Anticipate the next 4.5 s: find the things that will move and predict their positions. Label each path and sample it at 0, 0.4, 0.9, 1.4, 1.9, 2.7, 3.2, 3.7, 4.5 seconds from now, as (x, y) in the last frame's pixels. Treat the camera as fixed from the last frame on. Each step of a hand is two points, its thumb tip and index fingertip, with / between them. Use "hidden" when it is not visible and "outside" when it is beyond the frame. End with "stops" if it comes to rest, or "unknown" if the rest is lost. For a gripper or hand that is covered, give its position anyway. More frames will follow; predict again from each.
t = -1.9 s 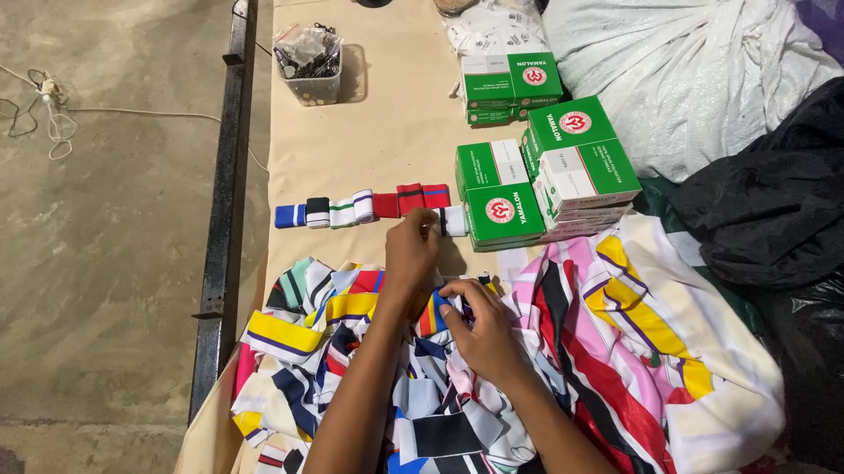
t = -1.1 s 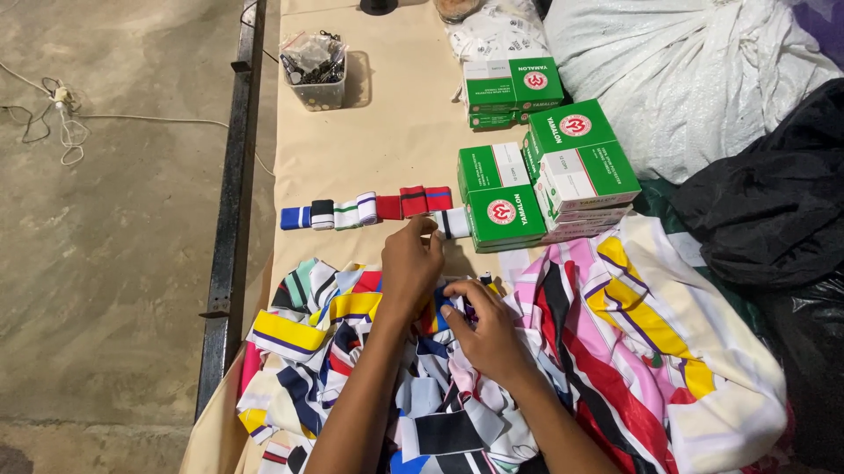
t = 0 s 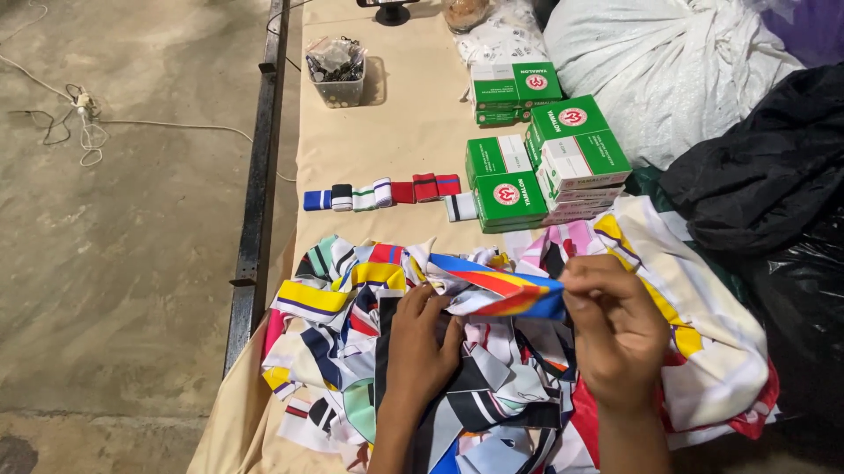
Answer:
blue fabric strip with red and yellow stripes: (514, 292) (559, 370) (513, 360) (477, 326) (531, 313) (617, 349) (653, 308) (560, 295) (516, 307)
left hand: (458, 320)/(452, 301) (466, 309)/(471, 295) (453, 273)/(469, 258) (459, 286)/(447, 300) (550, 352)/(559, 326) (514, 346)/(496, 328) (506, 392)/(504, 395) (503, 373)/(499, 335) (470, 308)/(496, 292)
right hand: (572, 291)/(572, 287) (664, 425)/(676, 420) (571, 376)/(562, 367) (521, 333)/(498, 320) (522, 358)/(520, 326) (639, 367)/(610, 350) (654, 358)/(650, 334) (564, 302)/(546, 279) (531, 359)/(497, 350)

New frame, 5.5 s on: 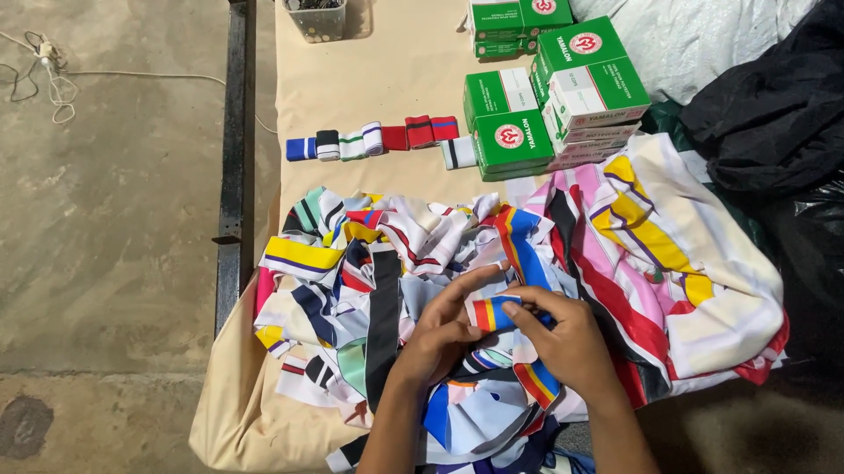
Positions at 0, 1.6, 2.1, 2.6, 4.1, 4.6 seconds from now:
left hand: (478, 335)/(496, 272) (482, 320)/(500, 276) (485, 308)/(496, 277) (485, 329)/(495, 280) (482, 305)/(500, 281) (481, 299)/(496, 277)

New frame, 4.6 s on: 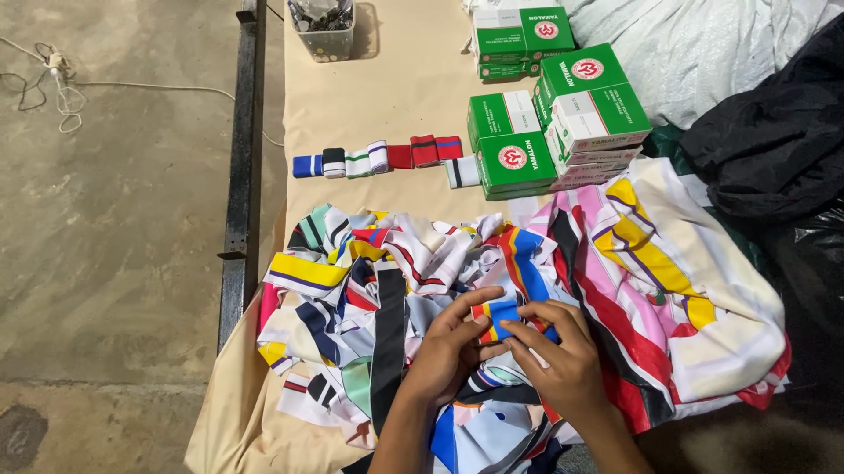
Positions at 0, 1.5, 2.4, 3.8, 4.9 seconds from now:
blue fabric strip with red and yellow stripes: (505, 316) (505, 307) (508, 317) (533, 334) (513, 319)
left hand: (490, 315)/(503, 293) (490, 319)/(497, 290) (498, 329)/(506, 302) (510, 335)/(514, 307) (486, 317)/(492, 298)
right hand: (509, 339)/(506, 320) (517, 316)/(520, 283) (522, 331)/(516, 318) (538, 313)/(530, 302) (528, 309)/(523, 288)

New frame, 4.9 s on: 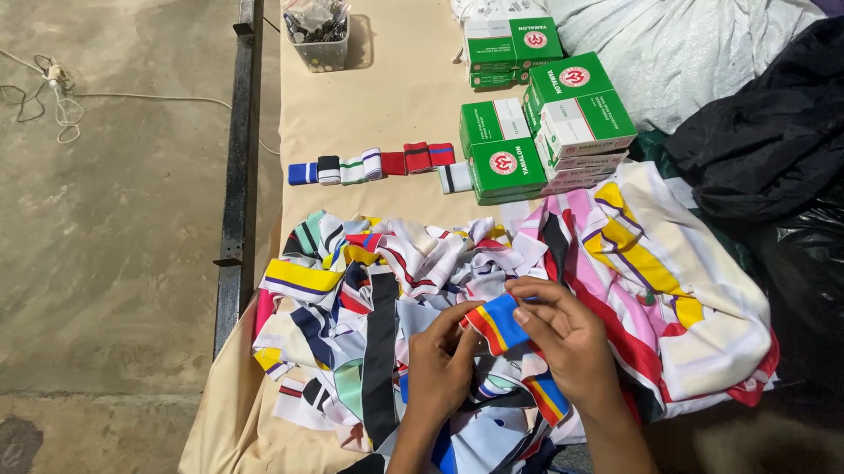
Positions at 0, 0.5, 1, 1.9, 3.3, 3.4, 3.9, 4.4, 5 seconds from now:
left hand: (478, 322)/(484, 304) (484, 323)/(490, 314) (498, 331)/(503, 325) (484, 328)/(494, 315) (484, 323)/(492, 318) (487, 326)/(491, 314) (492, 330)/(498, 323) (501, 336)/(508, 329) (507, 345)/(507, 330)
right hand: (519, 314)/(513, 294) (515, 321)/(511, 295) (514, 320)/(511, 300) (514, 328)/(520, 296) (508, 338)/(511, 303) (511, 336)/(516, 301) (520, 330)/(519, 297) (523, 332)/(517, 316) (520, 355)/(520, 331)

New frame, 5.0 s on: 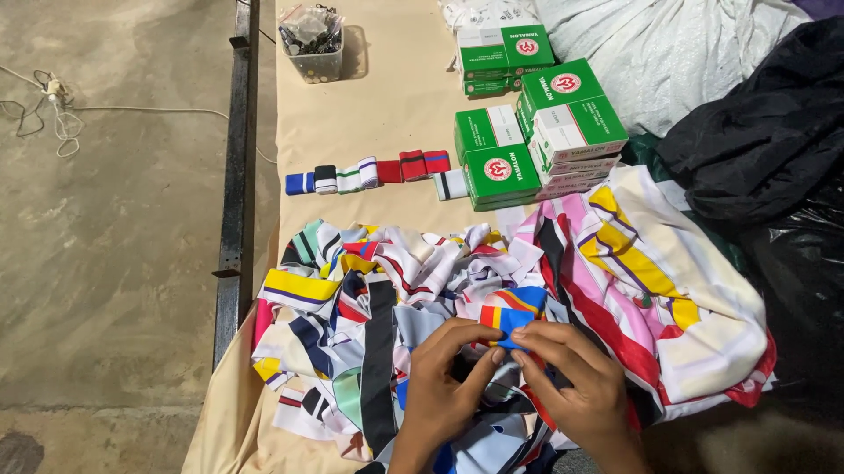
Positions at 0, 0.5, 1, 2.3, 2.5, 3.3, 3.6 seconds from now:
blue fabric strip with red and yellow stripes: (510, 323) (508, 322) (511, 325) (500, 330) (495, 328) (496, 334) (493, 337)
left hand: (502, 350)/(502, 335) (494, 344)/(500, 331) (495, 346)/(496, 331) (487, 342)/(472, 305) (484, 336)/(471, 306) (482, 334)/(490, 326) (479, 330)/(483, 329)
right hand: (516, 360)/(515, 336) (515, 346)/(514, 326) (516, 344)/(511, 324) (515, 325)/(507, 306) (505, 337)/(508, 297) (504, 359)/(506, 318) (500, 356)/(493, 320)

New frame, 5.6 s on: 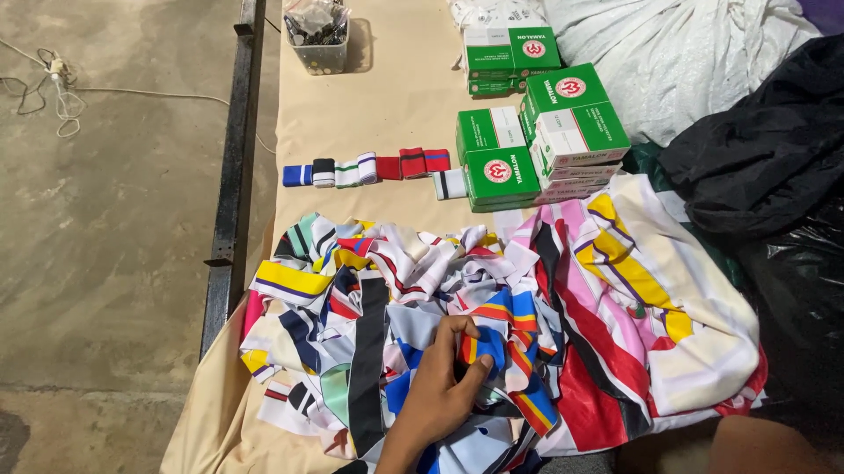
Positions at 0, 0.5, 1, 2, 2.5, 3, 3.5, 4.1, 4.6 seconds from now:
left hand: (489, 353)/(478, 342) (488, 353)/(483, 343) (485, 347)/(473, 330) (499, 361)/(497, 323) (488, 358)/(487, 350) (479, 359)/(482, 350) (475, 358)/(477, 350) (467, 353)/(465, 328) (480, 361)/(483, 339)

